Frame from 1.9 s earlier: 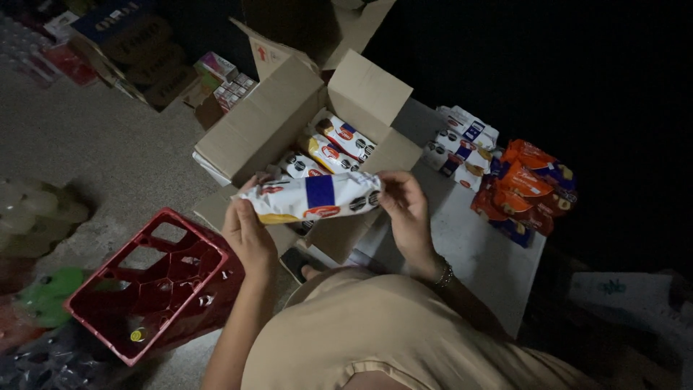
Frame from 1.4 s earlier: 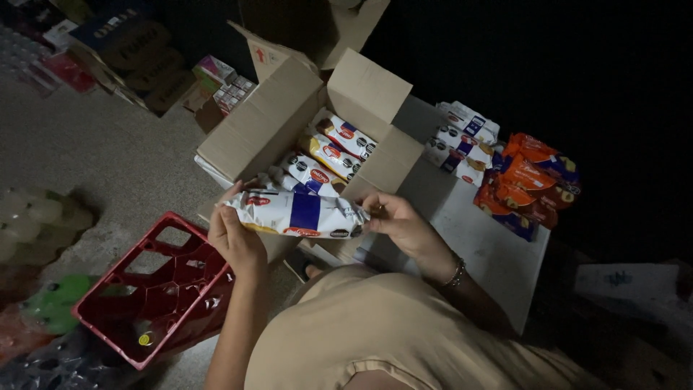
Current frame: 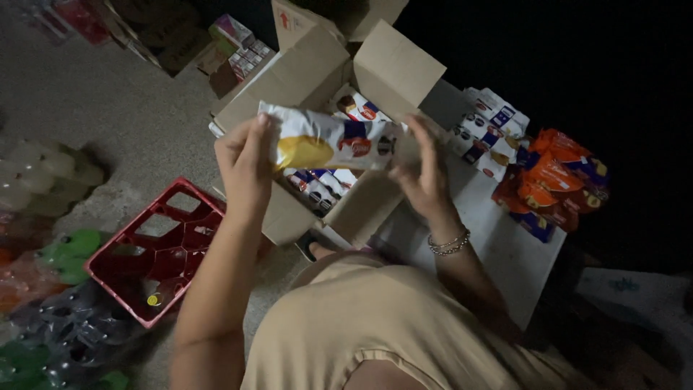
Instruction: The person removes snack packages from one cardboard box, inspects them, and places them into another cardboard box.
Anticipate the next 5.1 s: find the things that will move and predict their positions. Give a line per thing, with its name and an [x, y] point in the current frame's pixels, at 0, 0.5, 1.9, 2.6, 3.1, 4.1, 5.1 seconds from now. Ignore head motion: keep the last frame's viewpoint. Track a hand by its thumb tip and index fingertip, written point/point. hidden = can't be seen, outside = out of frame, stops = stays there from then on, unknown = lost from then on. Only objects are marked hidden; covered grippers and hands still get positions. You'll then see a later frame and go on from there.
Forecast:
white snack pack with plain yellow cake picture: [330, 141] [360, 62] [368, 109] stops
white snack pack with green stripe: [479, 153] [479, 153] [483, 139] [459, 143] [383, 191] [354, 188] [349, 189]
left hand: [271, 117]/[288, 132] [292, 73]/[286, 38] [255, 189]/[264, 187] [322, 194]/[331, 192] [348, 199]/[330, 203] [293, 187]/[297, 201] [281, 188]/[283, 184]
right hand: [391, 167]/[409, 115] [382, 103]/[395, 55] [481, 147]/[490, 125] [461, 156]/[490, 136] [393, 196]/[385, 183] [430, 150]/[419, 153] [416, 158]/[415, 176]

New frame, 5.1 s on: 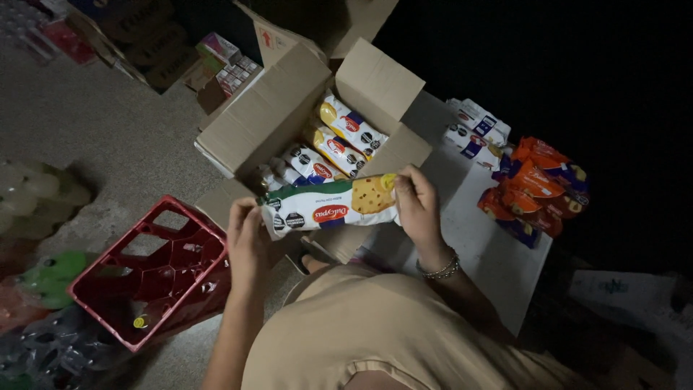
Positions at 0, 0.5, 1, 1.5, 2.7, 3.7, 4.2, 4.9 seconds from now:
white snack pack with green stripe: [332, 206] [325, 209] [341, 189] [316, 129] [326, 150] stops
white snack pack with purple stripe: [473, 146] [473, 146] [473, 146] [473, 146] [467, 144] [362, 186] [368, 194] [336, 197]
left hand: [263, 208]/[265, 205] [243, 203]/[249, 214] [230, 188]/[292, 169] [326, 126]/[297, 124] [319, 187]/[326, 180] [334, 194]/[328, 185] [334, 190]/[326, 189] [287, 182]/[293, 194]
right hand: [396, 174]/[397, 192] [398, 186]/[396, 193] [412, 194]/[429, 179] [429, 154]/[424, 148] [460, 153]/[475, 142] [352, 203]/[381, 171] [370, 205]/[379, 178] [348, 217]/[360, 172]

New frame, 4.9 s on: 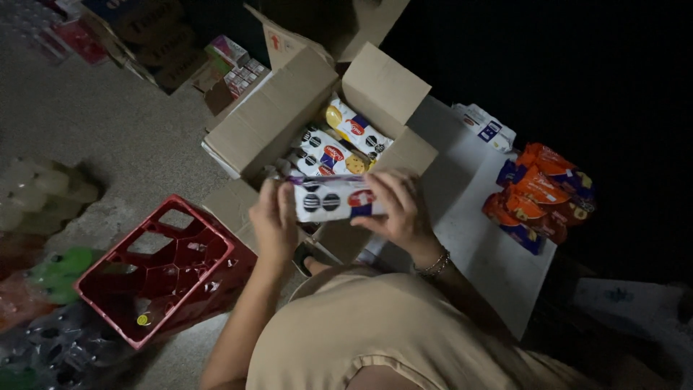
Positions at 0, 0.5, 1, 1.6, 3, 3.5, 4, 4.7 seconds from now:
white snack pack with purple stripe: [341, 199] [327, 194] [309, 199] [304, 212] [334, 221] [293, 141] [316, 174] [302, 173]
left hand: [293, 184]/[298, 196] [248, 191]/[263, 206] [230, 192]/[248, 204] [226, 196]/[236, 208] [240, 212]/[249, 235] [283, 135]/[237, 135] [291, 174]/[286, 180] [303, 205]/[310, 182]
right hand: [353, 219]/[366, 175] [387, 180]/[389, 168] [382, 189]/[379, 187] [371, 208]/[365, 213] [404, 201]/[413, 184] [363, 166]/[366, 158] [406, 178]/[408, 165] [476, 137]/[493, 119]

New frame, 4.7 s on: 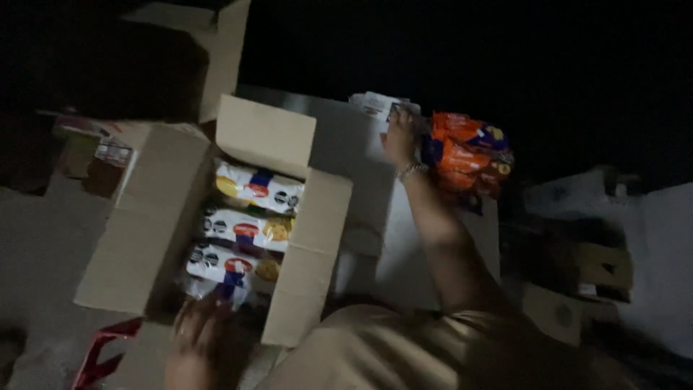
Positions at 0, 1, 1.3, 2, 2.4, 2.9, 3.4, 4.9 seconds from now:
white snack pack with chip cake picture: [390, 110] [327, 243] [282, 358] [245, 326] [249, 333] [257, 329] [219, 259] [244, 246]
left hand: [232, 331]/[227, 304] [252, 342]/[213, 292] [204, 377]/[224, 381] outside [165, 383]/[186, 386] [159, 378]/[168, 368] [136, 268]/[128, 257] [247, 284]/[242, 248]
right hand: [384, 135]/[392, 111] [348, 250]/[335, 255] [316, 319]/[270, 315] [306, 262]/[300, 257] [314, 278]/[311, 278] [322, 282]/[325, 281] [274, 269]/[272, 263] [263, 234]/[266, 219]

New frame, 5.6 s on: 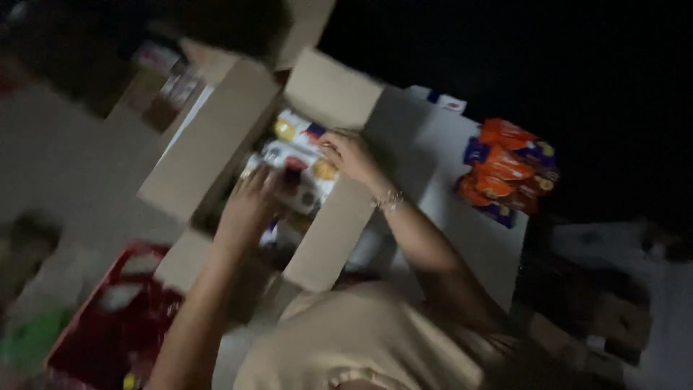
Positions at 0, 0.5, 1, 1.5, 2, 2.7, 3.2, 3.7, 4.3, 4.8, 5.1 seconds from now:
white snack pack with chip cake picture: [284, 187] [265, 182] stops
white snack pack with yellow stripe: [437, 99] [437, 99] [435, 89] [428, 117] [302, 218] [245, 244] [247, 259] [254, 267] [265, 277] [250, 271] [248, 259]
left hand: [278, 217]/[278, 171] [287, 257]/[293, 234] [295, 251]/[295, 236] [318, 231]/[314, 219] [295, 270]/[255, 225] [180, 291]/[173, 253] [204, 307]/[171, 270] [171, 301]/[181, 266] [177, 287]/[203, 261] [152, 268]/[173, 261] [153, 257]/[160, 254]
right hand: [322, 147]/[318, 142] [451, 98]/[463, 102] [462, 84]/[460, 91] [500, 92]/[492, 89] [365, 191]/[360, 180] [312, 229]/[318, 193] [317, 227]/[315, 201] [341, 209]/[333, 209] [350, 209]/[348, 211] [348, 208]/[349, 211] [352, 190]/[350, 190]

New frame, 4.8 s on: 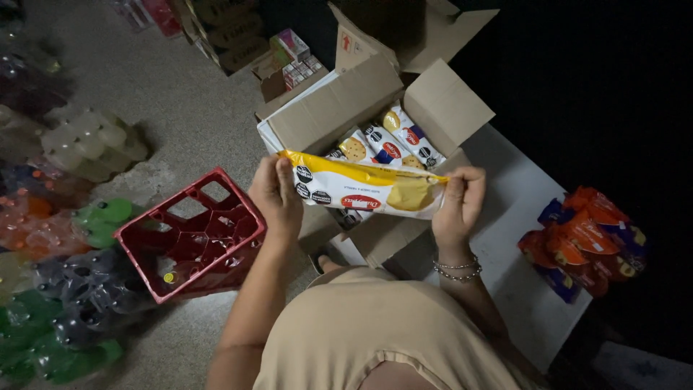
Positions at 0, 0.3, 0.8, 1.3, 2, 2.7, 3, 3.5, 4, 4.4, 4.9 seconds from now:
white snack pack with yellow stripe: [365, 186] [372, 173] [340, 187] [343, 189] [374, 192] [374, 192] [374, 192] [374, 192] hidden hidden hidden
low plain cardboard box: [371, 163] [371, 163] [371, 163] [371, 163] [382, 176] [398, 181] [390, 174] [385, 173] [401, 179] [401, 179] [411, 180]
left hand: [283, 160]/[294, 165] [297, 147]/[295, 152] [310, 131]/[307, 135] [327, 174]/[325, 168] [315, 144]/[284, 124] [337, 142]/[332, 126] [335, 142]/[330, 127] [329, 143]/[324, 130] [356, 205]/[368, 178] [343, 184]/[328, 151] [372, 184]/[367, 165]
right hand: [457, 177]/[454, 182] [463, 166]/[460, 167] [376, 211]/[378, 213] [351, 217]/[361, 215] [400, 233]/[403, 229] [487, 208]/[478, 212] [442, 209]/[446, 185] [488, 170]/[466, 174] [453, 180]/[455, 168] [400, 184]/[395, 166] [392, 192]/[379, 181]

